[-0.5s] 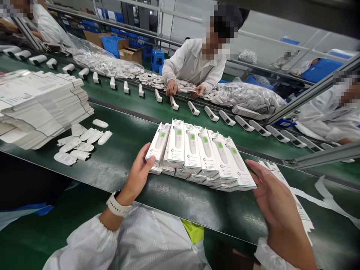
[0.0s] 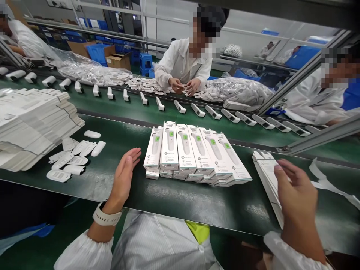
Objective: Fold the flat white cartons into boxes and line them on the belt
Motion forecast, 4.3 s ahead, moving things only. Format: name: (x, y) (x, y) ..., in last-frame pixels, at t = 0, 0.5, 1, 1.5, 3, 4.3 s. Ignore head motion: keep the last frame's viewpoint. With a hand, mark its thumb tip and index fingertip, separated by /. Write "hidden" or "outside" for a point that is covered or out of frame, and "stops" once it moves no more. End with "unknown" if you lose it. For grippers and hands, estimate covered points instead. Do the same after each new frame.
white thermometer carton: (270, 176) (288, 186) (304, 239) (215, 239) (199, 227) (201, 245)
left hand: (130, 154)/(137, 149) (119, 155)/(126, 151) outside/(220, 222) outside/(187, 196) (200, 225)/(199, 207) outside/(222, 255)
right hand: (266, 163)/(270, 161) (279, 180)/(302, 180) (234, 242)/(241, 236) outside/(210, 185) (207, 244)/(214, 210) (227, 265)/(214, 239)

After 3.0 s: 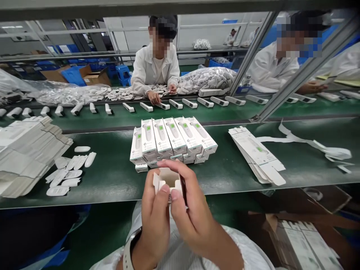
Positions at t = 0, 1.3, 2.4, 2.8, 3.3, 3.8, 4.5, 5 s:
white thermometer carton: (169, 184) (174, 194) (154, 188) (154, 187) (149, 186) (128, 161) (122, 145) (134, 146)
left hand: (167, 181)/(169, 172) (180, 210)/(179, 192) (153, 193)/(160, 182) (149, 193)/(156, 175) (146, 190)/(152, 170) (111, 168)/(99, 153) (120, 140)/(111, 134) (106, 138)/(117, 137)
right hand: (170, 189)/(167, 164) (179, 194)/(167, 180) (163, 187)/(157, 173) (166, 179)/(156, 168) (159, 199)/(155, 163) (134, 201)/(135, 178) (146, 183)/(138, 165) (240, 130)/(240, 130)

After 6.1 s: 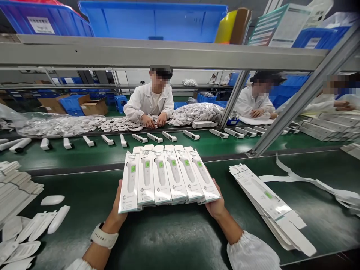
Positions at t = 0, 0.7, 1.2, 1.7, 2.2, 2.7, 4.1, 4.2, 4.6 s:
stack of folded white boxes: (168, 178) (160, 148) (155, 138) (149, 136) (76, 143) stops
folded white thermometer box: (202, 175) (186, 143) (179, 135) (174, 136) (132, 138) stops
white thermometer carton: (130, 181) (135, 148) (135, 138) (130, 138) (117, 140) (112, 141) (97, 129) (96, 130) (58, 131)
white thermometer carton: (264, 197) (264, 197) (264, 197) (264, 197) (264, 197) (264, 197) (264, 197) (264, 197) (272, 200)
right hand: (214, 178)/(199, 167) (190, 144)/(186, 142) (182, 136)/(179, 135) (179, 136)/(178, 135) (177, 148)/(176, 146) (178, 151)/(177, 149) (178, 152)/(178, 151) (177, 152)/(178, 150) (233, 170)/(238, 164)

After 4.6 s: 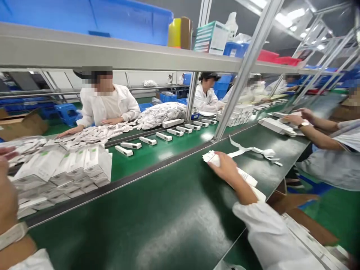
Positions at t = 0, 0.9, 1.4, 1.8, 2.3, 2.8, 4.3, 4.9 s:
white thermometer carton: (237, 174) (217, 169) hidden (134, 150) (142, 144) (144, 149) (148, 155) (138, 156)
right hand: (206, 159)/(209, 153) (210, 149)/(220, 145) (145, 190)/(141, 141) (145, 153)/(149, 143) (157, 137)/(163, 123) (160, 146)/(159, 144) (143, 156)/(152, 158) (168, 133)/(153, 139)

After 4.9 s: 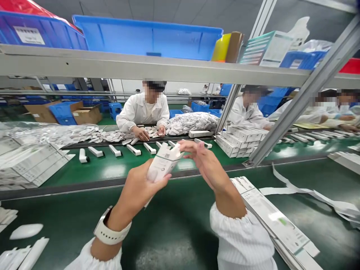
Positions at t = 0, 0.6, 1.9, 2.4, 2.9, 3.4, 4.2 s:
white thermometer carton: (161, 165) (178, 159) (173, 171) (169, 174) (170, 162) (156, 156) (159, 172)
left hand: (170, 174)/(165, 164) (169, 169)/(169, 173) (170, 186)/(172, 166) (174, 192)/(167, 179) (175, 178)/(160, 155) (152, 162)/(159, 151) (152, 175)/(156, 152)
right hand: (194, 146)/(177, 148) (173, 148)/(173, 146) (173, 167)/(168, 149) (167, 164)/(160, 164) (172, 159)/(171, 152) (164, 158)/(164, 143) (159, 189)/(163, 167)

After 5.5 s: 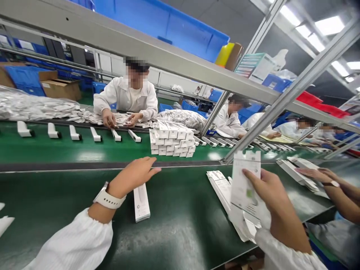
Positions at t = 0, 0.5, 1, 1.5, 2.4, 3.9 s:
white thermometer carton: (247, 191) (176, 151) (180, 143) (180, 139) (164, 170) (160, 140)
left hand: (160, 171)/(158, 162) (163, 181)/(163, 146) (162, 161)/(160, 160) (165, 159)/(162, 142) (164, 182)/(171, 161) (153, 156)/(163, 135)
right hand: (238, 167)/(236, 172) (170, 165)/(169, 125) (173, 133)/(172, 135) (186, 129)/(179, 129) (175, 169)/(158, 141) (173, 141)/(177, 144)

